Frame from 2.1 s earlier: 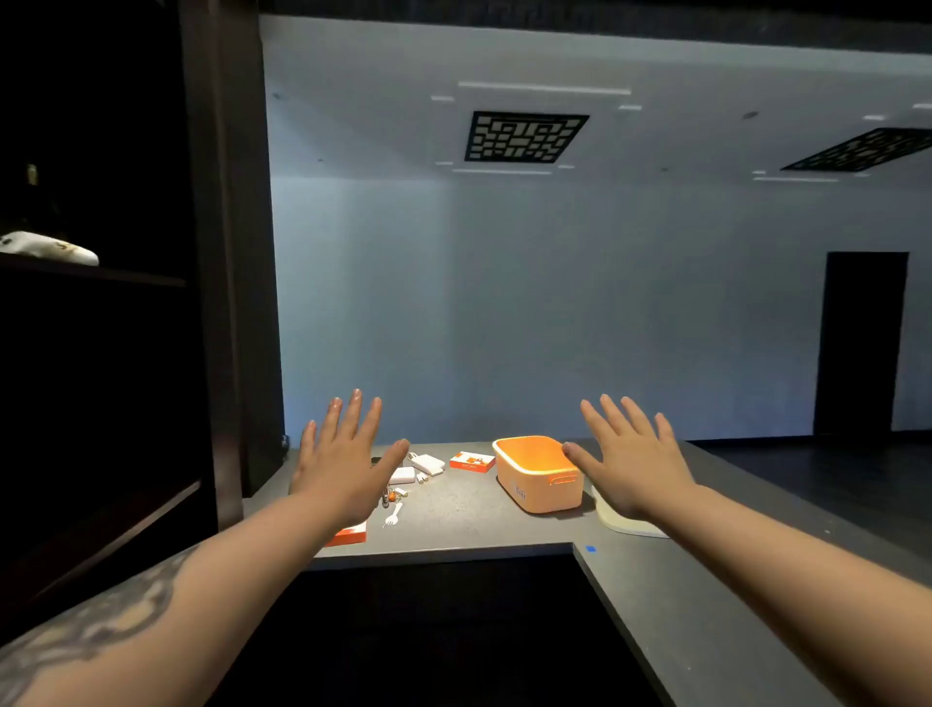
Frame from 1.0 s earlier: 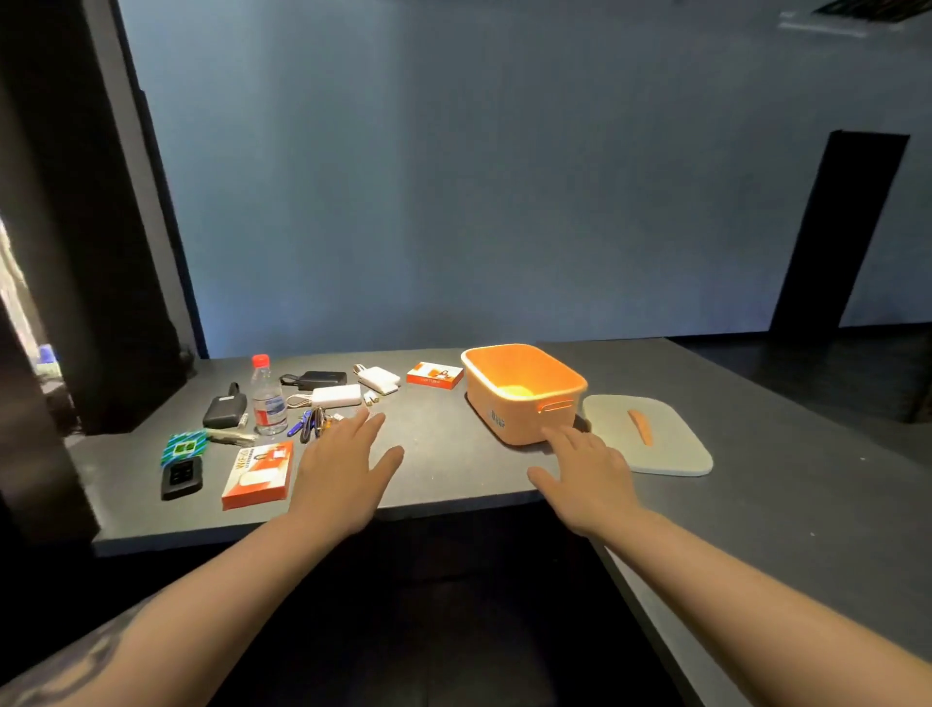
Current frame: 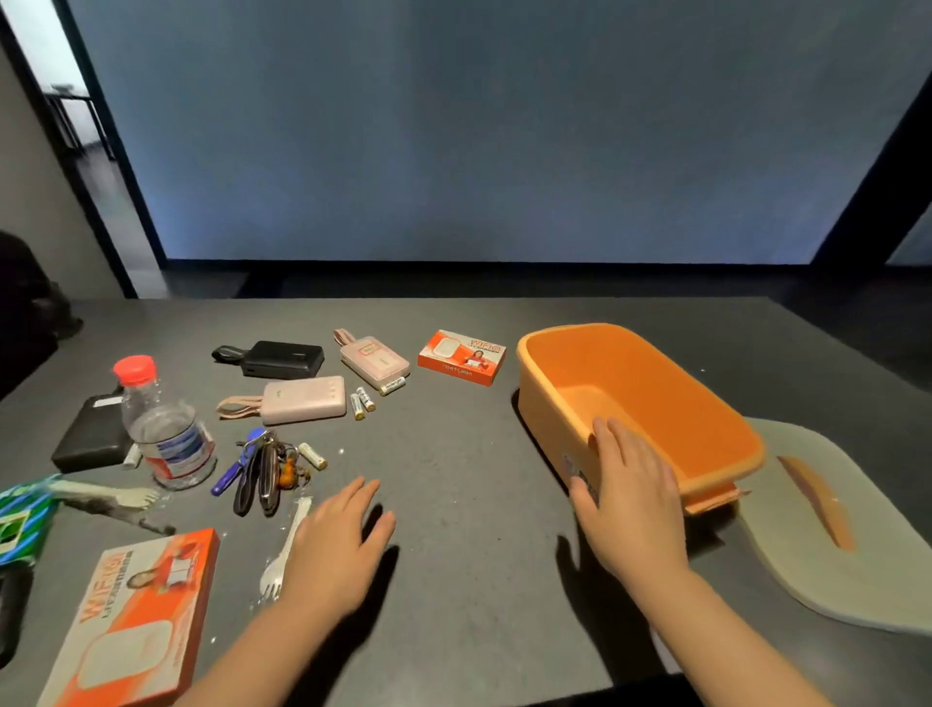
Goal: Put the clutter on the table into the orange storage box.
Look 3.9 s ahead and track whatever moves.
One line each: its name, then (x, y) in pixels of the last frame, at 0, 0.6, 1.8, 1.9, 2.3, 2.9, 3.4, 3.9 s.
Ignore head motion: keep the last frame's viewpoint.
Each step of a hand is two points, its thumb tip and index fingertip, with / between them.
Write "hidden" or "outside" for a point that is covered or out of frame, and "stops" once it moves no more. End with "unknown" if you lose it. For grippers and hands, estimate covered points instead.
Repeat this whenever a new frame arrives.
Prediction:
orange storage box: (633, 415) (555, 439) stops
bunch of keys with blue fobs: (264, 468) (264, 468) (264, 468) (264, 468) (264, 468) (279, 464) (290, 494) (291, 455)
white AA battery: (312, 456) (312, 456) (312, 456) (312, 456) (312, 456) (316, 450) (330, 446) (338, 444)
left hand: (393, 505)/(377, 473) (439, 448)/(432, 400) (405, 477)/(403, 457) (355, 499)/(355, 478) (244, 479)/(243, 458) (281, 441)/(269, 429) (274, 458)/(264, 464) (280, 416)/(277, 418)
right hand: (572, 468)/(600, 409) (601, 498)/(583, 479) (506, 471)/(492, 455) (454, 495)/(438, 484) (333, 477)/(323, 464) (308, 439)/(317, 438) (321, 435)/(324, 438) (324, 435)/(330, 439)

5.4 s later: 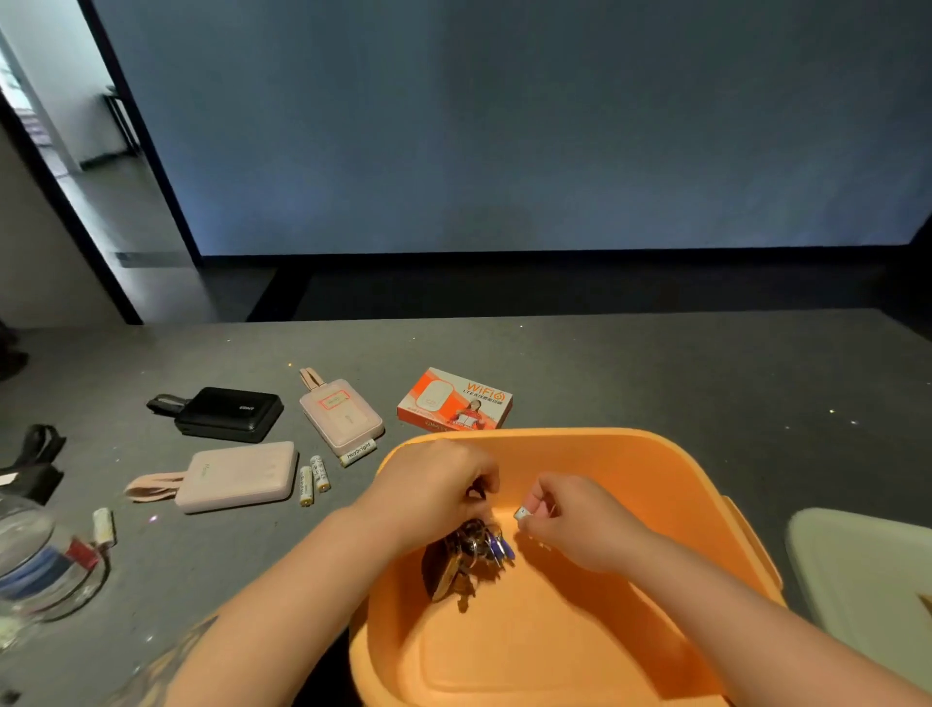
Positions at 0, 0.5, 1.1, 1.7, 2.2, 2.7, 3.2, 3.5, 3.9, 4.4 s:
bunch of keys with blue fobs: (466, 554) (480, 589) (480, 589) (463, 552) (509, 549) stops
plain pink power bank: (237, 477) (237, 477) (237, 477) (237, 477) (237, 477) (237, 477) (246, 474) (239, 477) (263, 404) (481, 502)
pink power bank with orange sticker: (341, 415) (341, 415) (341, 415) (341, 415) (341, 415) (341, 415) (332, 412) (319, 387) (438, 364) (598, 521)
left hand: (494, 503)/(497, 484) (451, 475)/(459, 467) (441, 485)/(454, 472) (408, 517)/(413, 489) (365, 504)/(372, 483) (247, 497)/(240, 458) (265, 502)/(262, 430) (261, 513)/(260, 447) (292, 472)/(273, 372) (504, 597)/(498, 454)
right hand: (518, 520)/(526, 516) (508, 521)/(511, 518) (517, 513)/(516, 510) (460, 567)/(461, 529) (428, 481)/(426, 485) (313, 415)/(305, 408) (311, 435)/(346, 389) (295, 410)/(333, 369) (414, 413)/(438, 336) (613, 578)/(593, 486)

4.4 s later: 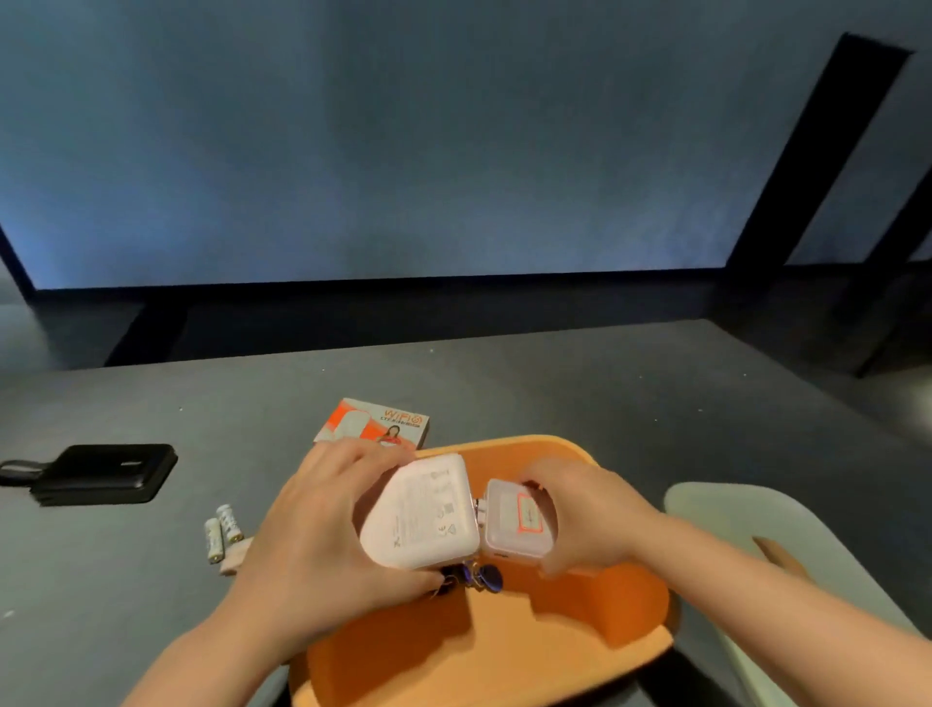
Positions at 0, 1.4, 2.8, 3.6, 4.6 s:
plain pink power bank: (419, 513) (491, 562) (498, 513) stops
pink power bank with orange sticker: (518, 520) (506, 563) stops
left hand: (446, 599)/(429, 469) (477, 626)/(486, 503) (413, 540)/(416, 500) (181, 628)/(188, 585) (227, 549)/(214, 505)
right hand: (535, 568)/(511, 489) (524, 610)/(487, 497) (498, 547)/(489, 491) (225, 595)/(214, 556) (241, 541)/(226, 495)

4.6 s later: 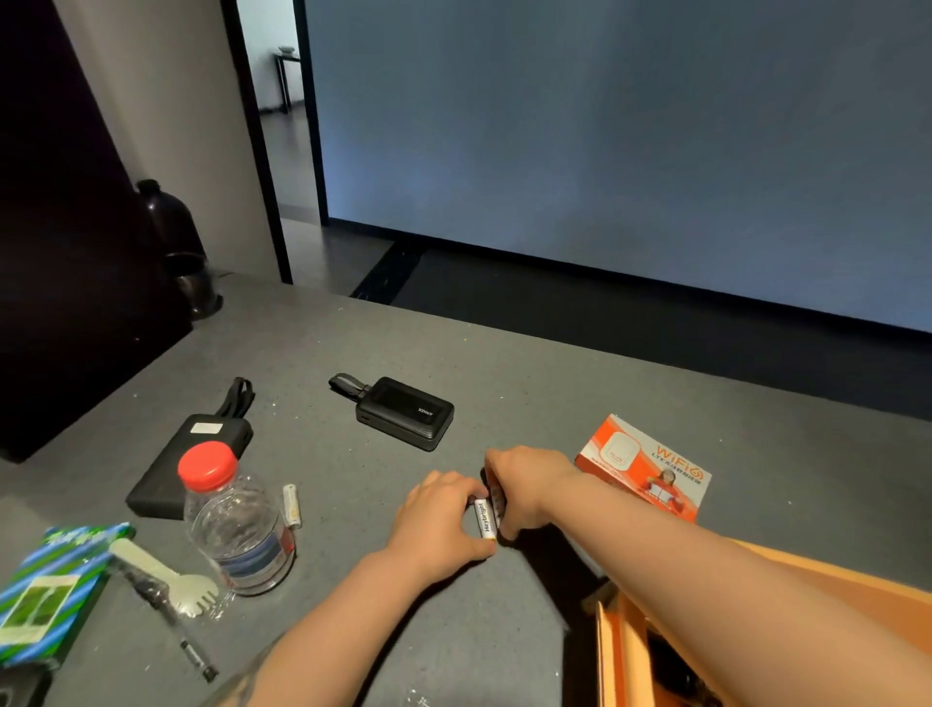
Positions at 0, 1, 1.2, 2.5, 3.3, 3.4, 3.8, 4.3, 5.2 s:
white AA battery: (485, 519) (669, 607) (652, 598) (665, 632) stops
white AA battery: (495, 496) (636, 602) (676, 633) hidden hidden hidden hidden hidden hidden
wrapped white plastic spork: hidden hidden hidden outside outside outside outside (796, 681) (723, 615)
left hand: (497, 537)/(489, 485) (713, 666)/(711, 585) (707, 668)/(702, 585) (359, 682)/(364, 646) outside outside outside/(211, 681) outside/(550, 588) outside/(659, 575)
right hand: (507, 533)/(497, 477) (678, 690)/(700, 646) (671, 640)/(670, 595) (710, 643)/(692, 600) outside outside outside outside/(832, 698) (734, 598)/(725, 580)

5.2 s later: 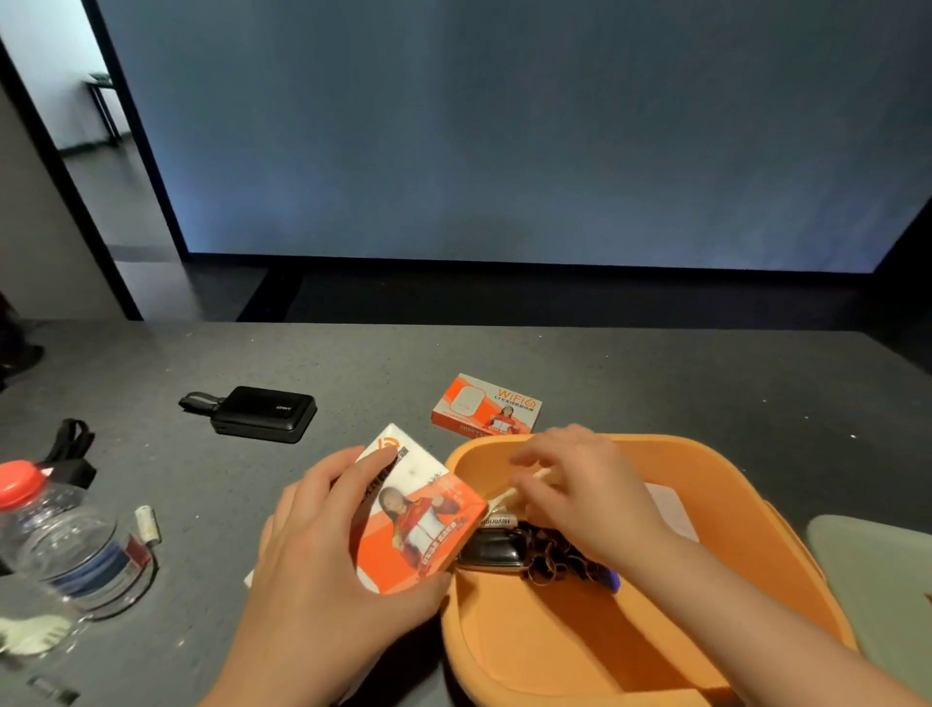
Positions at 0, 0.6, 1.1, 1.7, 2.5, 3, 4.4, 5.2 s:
orange and white WiFi box: (396, 525) (655, 558) (622, 570) (631, 615) (637, 641) (634, 632) stops
wrapped white plastic fork: (32, 633) (32, 633) (32, 633) (32, 633) (32, 633) (32, 633) (3, 648) (309, 563)
black and clear pen: (44, 687) (44, 687) (44, 687) (44, 687) (44, 687) (44, 687) outside (203, 614)
black pocket WiFi hotspot: hidden hidden hidden hidden hidden hidden outside (147, 660)
left hand: (461, 598)/(414, 451) (655, 663)/(641, 488) (651, 668)/(635, 505) (558, 599)/(542, 525) (544, 593)/(539, 534) (486, 594)/(499, 568) outside outside/(145, 604)
right hand: (509, 468)/(506, 459) (679, 535)/(693, 477) (641, 651)/(591, 476) (650, 665)/(604, 556) (598, 628)/(547, 591) (535, 569)/(514, 532) outside (262, 625)/(284, 623)

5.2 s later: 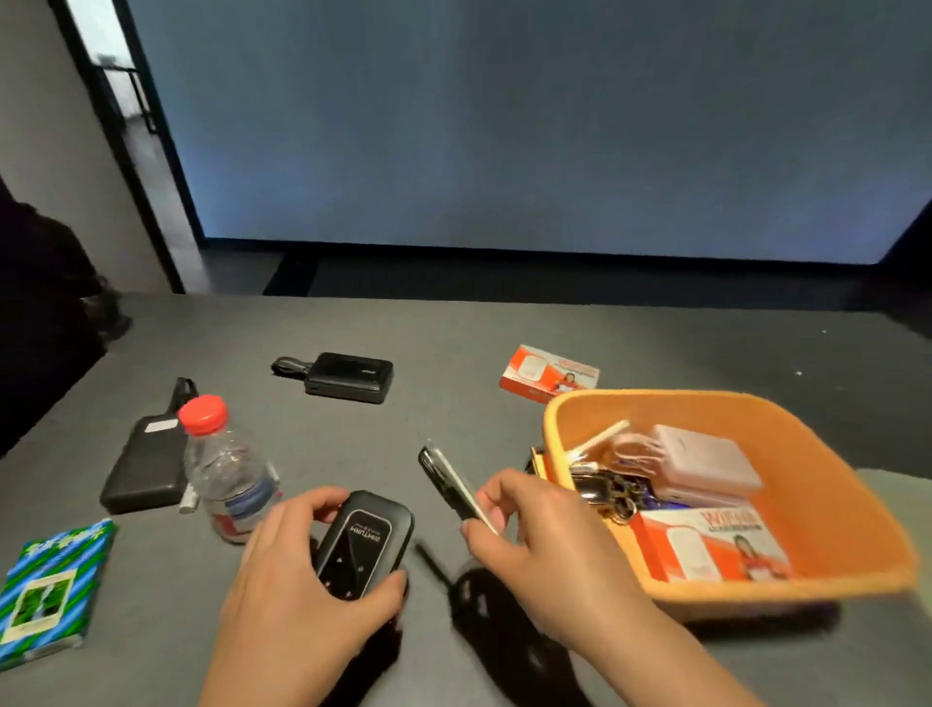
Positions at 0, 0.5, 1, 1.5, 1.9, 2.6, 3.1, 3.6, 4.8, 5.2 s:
wrapped white plastic fork: (460, 484) (713, 413) (618, 410) hidden hidden hidden hidden hidden hidden hidden
black and clear pen: (454, 490) (676, 426) (602, 441) (617, 439) stops
black pocket WiFi hotspot: (361, 547) (577, 474) (579, 478) (611, 460) (659, 459) (604, 555) (646, 547) hidden hidden hidden
green and blue striped pack: (52, 592) (52, 592) (52, 592) (52, 592) (52, 592) (52, 592) (52, 592) (52, 592) (127, 567) (218, 603)
white AA battery: (291, 463) (291, 463) (291, 463) (291, 463) (291, 463) (291, 463) (291, 463) hidden hidden (337, 491)
left hand: (411, 588)/(360, 502) (623, 512)/(566, 428) (637, 523)/(566, 435) (652, 498)/(614, 416) (715, 489)/(666, 417) (610, 495)/(587, 442) (464, 544)/(448, 500) (100, 657)/(70, 606) (147, 575)/(95, 526) (247, 619)/(195, 540)
right hand: (459, 518)/(476, 517) (687, 448)/(710, 455) (628, 417)/(621, 415) (635, 404)/(635, 414) (675, 432)/(665, 430) (590, 511)/(589, 512) (585, 461)/(566, 435) (247, 577)/(227, 543) (295, 473)/(288, 464) (341, 505)/(340, 492)

